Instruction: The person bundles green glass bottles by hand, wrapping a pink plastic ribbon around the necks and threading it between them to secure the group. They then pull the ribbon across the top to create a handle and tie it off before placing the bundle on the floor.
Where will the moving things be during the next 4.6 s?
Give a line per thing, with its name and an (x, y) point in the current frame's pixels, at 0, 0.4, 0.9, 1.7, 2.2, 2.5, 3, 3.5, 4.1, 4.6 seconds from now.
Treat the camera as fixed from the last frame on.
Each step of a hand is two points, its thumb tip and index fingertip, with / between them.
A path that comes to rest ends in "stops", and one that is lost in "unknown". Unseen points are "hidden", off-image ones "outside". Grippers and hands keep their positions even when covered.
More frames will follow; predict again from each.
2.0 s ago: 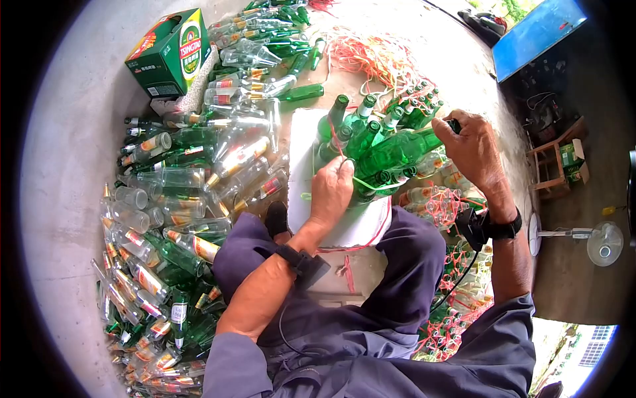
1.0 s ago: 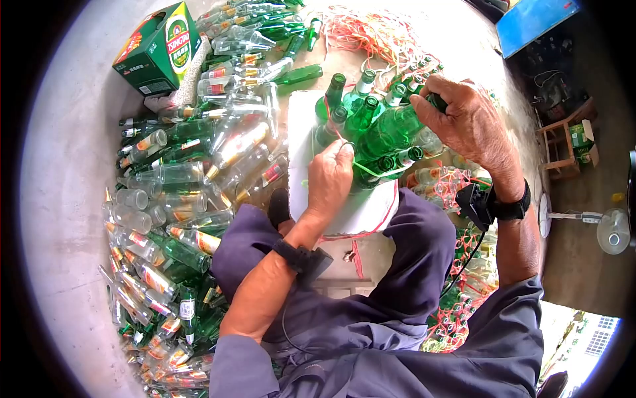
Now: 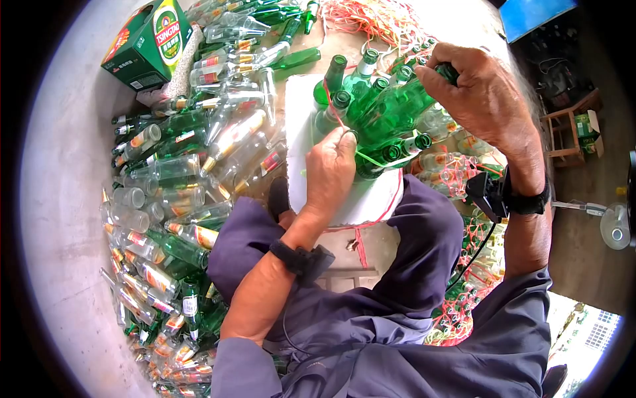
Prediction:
green glass bottle: (395, 107) (386, 111) (373, 124) (375, 126) hidden hidden hidden (375, 128) stops
pink plastic ribbon: (338, 119) (338, 120) (338, 121) (340, 128) (339, 122) (335, 137) (344, 189) (353, 195) (349, 238) (355, 245)
left hand: (351, 131)/(351, 134) (351, 134)/(351, 137) (348, 135)/(349, 140) (350, 137)/(352, 142) (350, 129)/(346, 132) (345, 153)/(335, 139) (348, 225)/(357, 218) (364, 241)/(373, 239) (405, 184)/(418, 142) (394, 167)/(400, 131)
right hand: (422, 68)/(430, 66) (397, 87)/(415, 77) (375, 99)/(396, 90) (355, 139)/(396, 65) (349, 135)/(381, 79) (351, 128)/(382, 78) (366, 120)/(382, 87) (364, 199)/(364, 191) (334, 193)/(334, 184) (347, 190)/(353, 203)

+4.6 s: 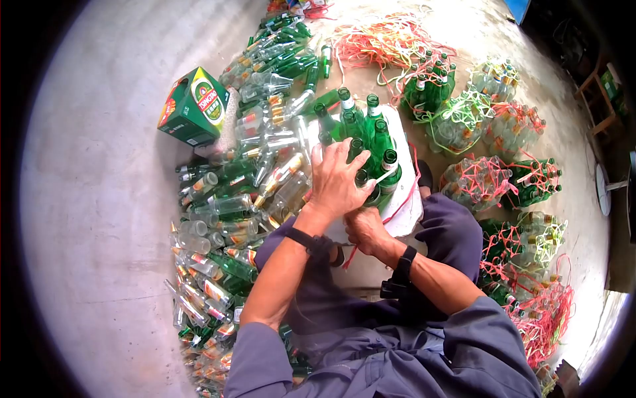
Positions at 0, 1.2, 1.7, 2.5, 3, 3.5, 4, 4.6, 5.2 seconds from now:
pink plastic ribbon: (353, 253) (351, 257) (353, 258) (354, 259) (356, 257) (360, 256) (365, 256) (371, 255) (370, 258)
left hand: (372, 181)/(368, 150) (366, 190)/(362, 156) (351, 181)/(367, 163) (375, 177)/(373, 147) (372, 171)/(368, 155) (369, 170)/(364, 161) (371, 171)/(366, 160) (377, 184)/(372, 159) (382, 170)/(391, 140)
right hand: (342, 207)/(347, 217) (342, 232)/(341, 226) (336, 217)/(342, 226) (344, 240)/(343, 227) (350, 232)/(349, 221) (354, 222)/(355, 225) (354, 225)/(356, 224) (359, 219)/(361, 220) (351, 217)/(354, 225)

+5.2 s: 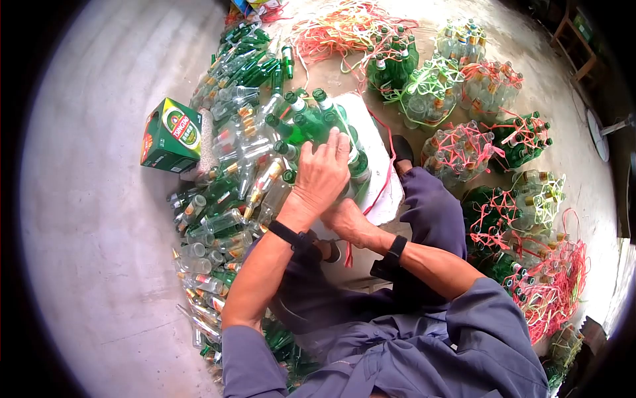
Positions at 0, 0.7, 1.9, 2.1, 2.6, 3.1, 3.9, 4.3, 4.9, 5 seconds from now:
pink plastic ribbon: (349, 253) (350, 252) (316, 204) (316, 206) (310, 206) (304, 202) (336, 250) stops
left hand: (340, 163)/(341, 131) (340, 162)/(341, 132) (250, 154)/(282, 148) (275, 153)/(299, 144) (286, 162)/(285, 161) (287, 169)/(278, 158) (336, 174)/(327, 155) (330, 175)/(318, 164) stops
right hand: (322, 215)/(327, 222) (320, 210)/(323, 217) (324, 214)/(329, 226) (328, 220)/(332, 223) (320, 215)/(327, 230) (313, 212)/(326, 228) (318, 208)/(330, 224) (325, 210)/(336, 226) (337, 217)/(342, 224) (332, 210)/(342, 226)

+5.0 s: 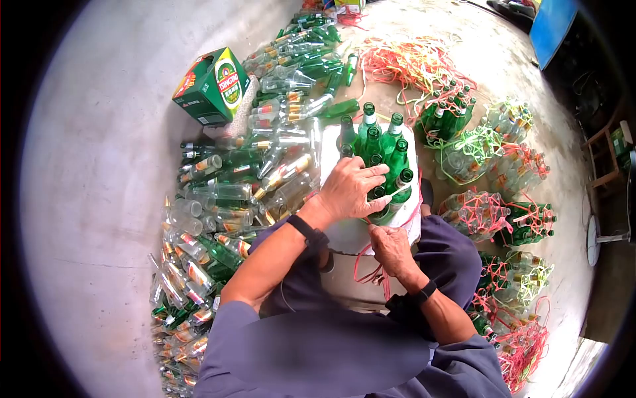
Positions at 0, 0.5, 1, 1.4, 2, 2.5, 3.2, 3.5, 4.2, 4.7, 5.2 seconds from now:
pink plastic ribbon: (366, 261) (379, 200) (390, 190) (392, 195) (389, 195) (390, 196) (379, 183) (376, 175) (382, 179) (386, 187) (393, 197)
left hand: (386, 196)/(380, 178) (376, 181)/(380, 179) (379, 182)/(383, 178) (383, 177)/(388, 176) (398, 169)/(396, 167) (400, 188)/(400, 165) (373, 176)/(383, 169) (366, 152)/(372, 149) (370, 147)/(376, 150) (381, 202)/(397, 162) (380, 201)/(390, 157)
right hand: (373, 226)/(374, 244) (385, 203)/(399, 216) (395, 188)/(405, 199) (395, 194)/(395, 206) (387, 198)/(385, 201) (387, 191)/(389, 204) (388, 187)/(389, 205) (388, 188)/(385, 204) (393, 196)/(396, 214) (393, 201)/(395, 220) (403, 205)/(405, 224)

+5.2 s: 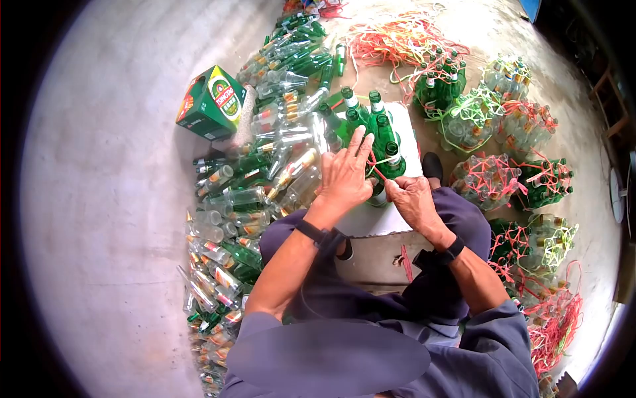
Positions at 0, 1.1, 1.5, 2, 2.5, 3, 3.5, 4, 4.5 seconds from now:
pink plastic ribbon: (378, 172) (383, 151) (381, 156) (393, 142) (387, 140) (371, 140) (370, 139) (374, 142) (401, 139)
left hand: (370, 179)/(369, 134) (369, 179)/(368, 139) (376, 157)/(374, 135) (379, 145)/(388, 137) (379, 143)/(380, 134) (347, 134)/(346, 130) (348, 133)/(350, 132) (345, 138)/(350, 132) (402, 156)/(399, 133)
right hand: (389, 179)/(395, 197) (393, 132)/(407, 135) (397, 136)/(402, 147) (394, 149)/(394, 149) (391, 138)/(402, 149) (390, 136)/(401, 147) (391, 134)/(400, 147) (398, 136)/(407, 146) (403, 136)/(412, 146)

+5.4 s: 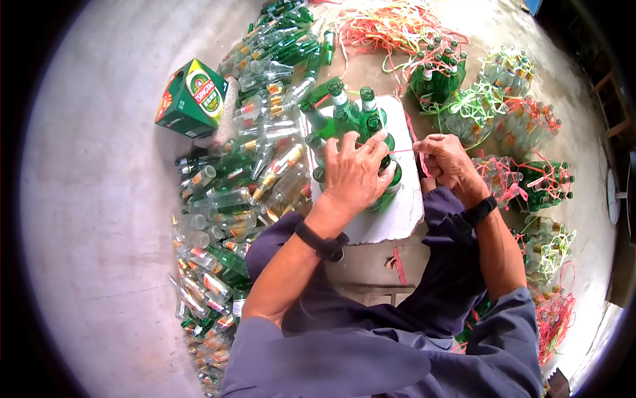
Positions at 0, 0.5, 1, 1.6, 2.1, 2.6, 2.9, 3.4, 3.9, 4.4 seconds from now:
pink plastic ribbon: (402, 151) (399, 153) (406, 149) (363, 131) (376, 118) (368, 146) (368, 146) (375, 143) (364, 127) (357, 118)
left hand: (391, 164)/(381, 148) (389, 168)/(379, 145) (386, 166)/(376, 147) (384, 164)/(368, 137) (383, 164)/(369, 135) (356, 122)/(357, 121) (361, 127)/(362, 128) (359, 132)/(363, 123) (343, 126)/(346, 118) (331, 107)/(331, 102)
right hand: (415, 143)/(427, 146) (413, 147)/(422, 157) (413, 150)/(426, 157) (359, 113)/(369, 109) (377, 113)/(394, 121) (378, 116)/(383, 127) (373, 118)/(384, 123) (369, 117)/(383, 126) (374, 113)/(382, 127) (377, 114)/(385, 126)

